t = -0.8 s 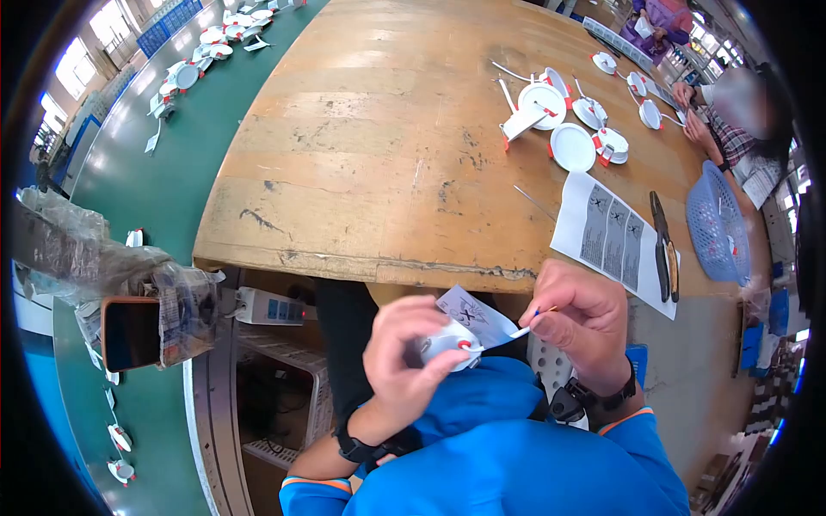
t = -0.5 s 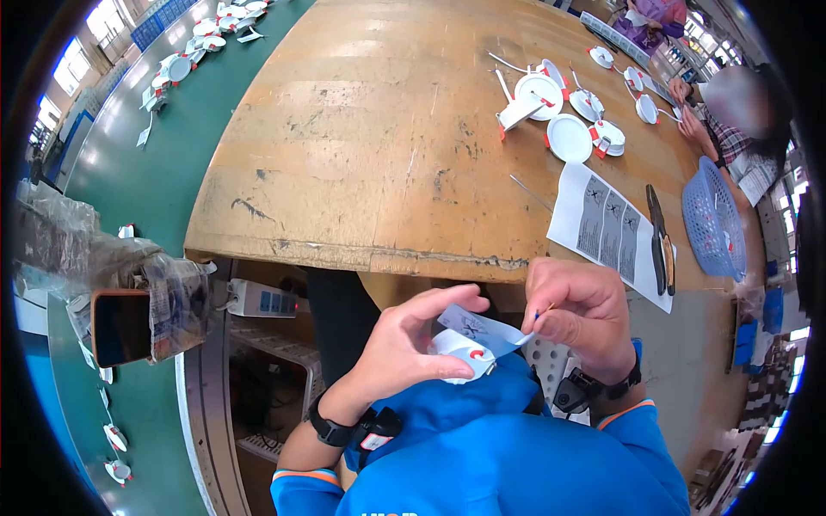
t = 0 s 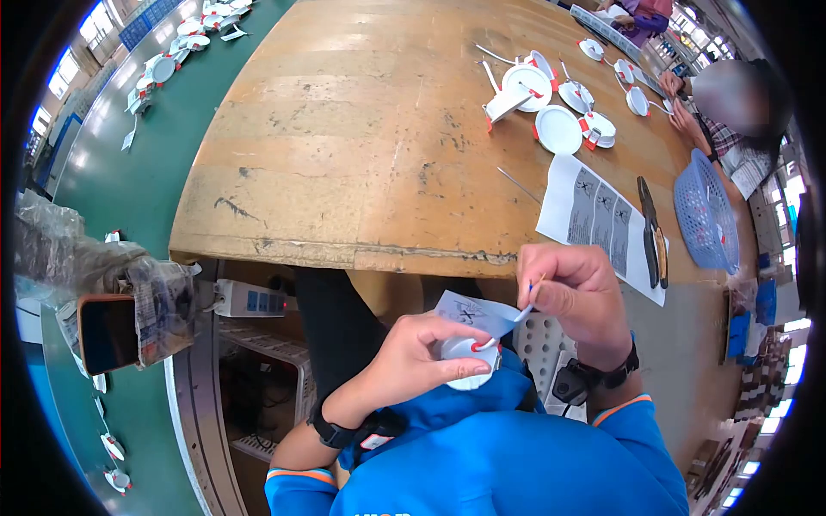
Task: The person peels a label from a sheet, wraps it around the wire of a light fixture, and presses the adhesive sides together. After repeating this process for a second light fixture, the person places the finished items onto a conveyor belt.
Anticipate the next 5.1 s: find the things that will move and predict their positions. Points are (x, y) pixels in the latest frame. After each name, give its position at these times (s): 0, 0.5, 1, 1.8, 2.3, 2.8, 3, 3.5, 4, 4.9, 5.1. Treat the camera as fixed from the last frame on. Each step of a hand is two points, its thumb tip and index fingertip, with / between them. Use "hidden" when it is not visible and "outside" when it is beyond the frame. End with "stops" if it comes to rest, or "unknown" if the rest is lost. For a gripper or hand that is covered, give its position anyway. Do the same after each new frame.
white round light fixture with labeled wire: (469, 360) (406, 357) (381, 164) (469, 257) (509, 291) (515, 294) (517, 297) (522, 298) (520, 298) (525, 303) (524, 304)
left hand: (485, 364)/(486, 344) (443, 342)/(447, 328) (399, 230)/(419, 209) (461, 236)/(468, 218) (494, 268)/(499, 247) (493, 273)/(500, 255) (497, 274)/(505, 256) (503, 279)/(509, 261) (500, 275)/(507, 260) (505, 280)/(513, 261) (501, 276)/(507, 255)
right hand: (537, 289)/(523, 293) (532, 279)/(530, 276) (488, 278)/(490, 276) (538, 245)/(574, 178) (534, 247)/(528, 228) (533, 248)/(530, 225) (528, 252)/(524, 228) (528, 255)/(526, 229) (532, 246)/(527, 227) (527, 250)/(523, 229) (536, 251)/(525, 229)

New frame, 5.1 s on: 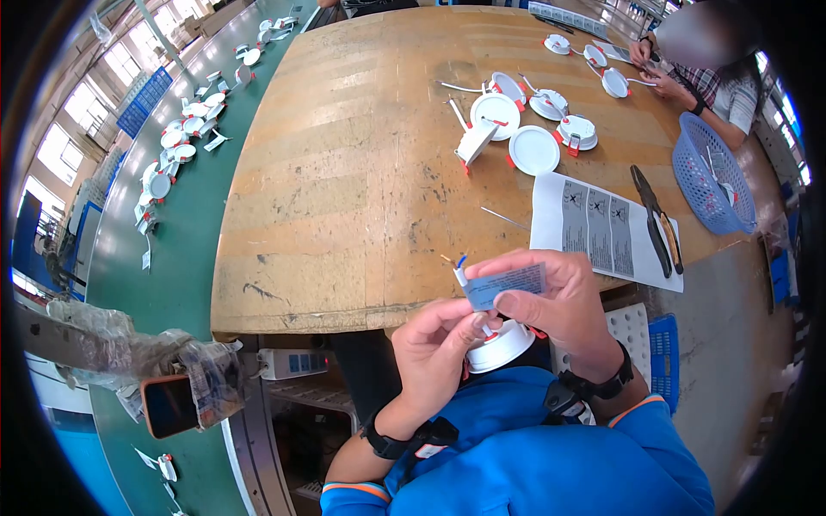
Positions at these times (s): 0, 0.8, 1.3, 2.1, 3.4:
white round light fixture with labeled wire: (498, 346) (487, 347) (484, 346) (486, 359) (372, 314)
left hand: (478, 323)/(481, 304) (468, 319)/(470, 305) (472, 324)/(470, 307) (463, 326)/(464, 314) (417, 306)/(409, 312)
right hand: (495, 301)/(486, 281) (480, 313)/(476, 280) (481, 311)/(476, 292) (569, 218)/(559, 204) (492, 286)/(488, 260)

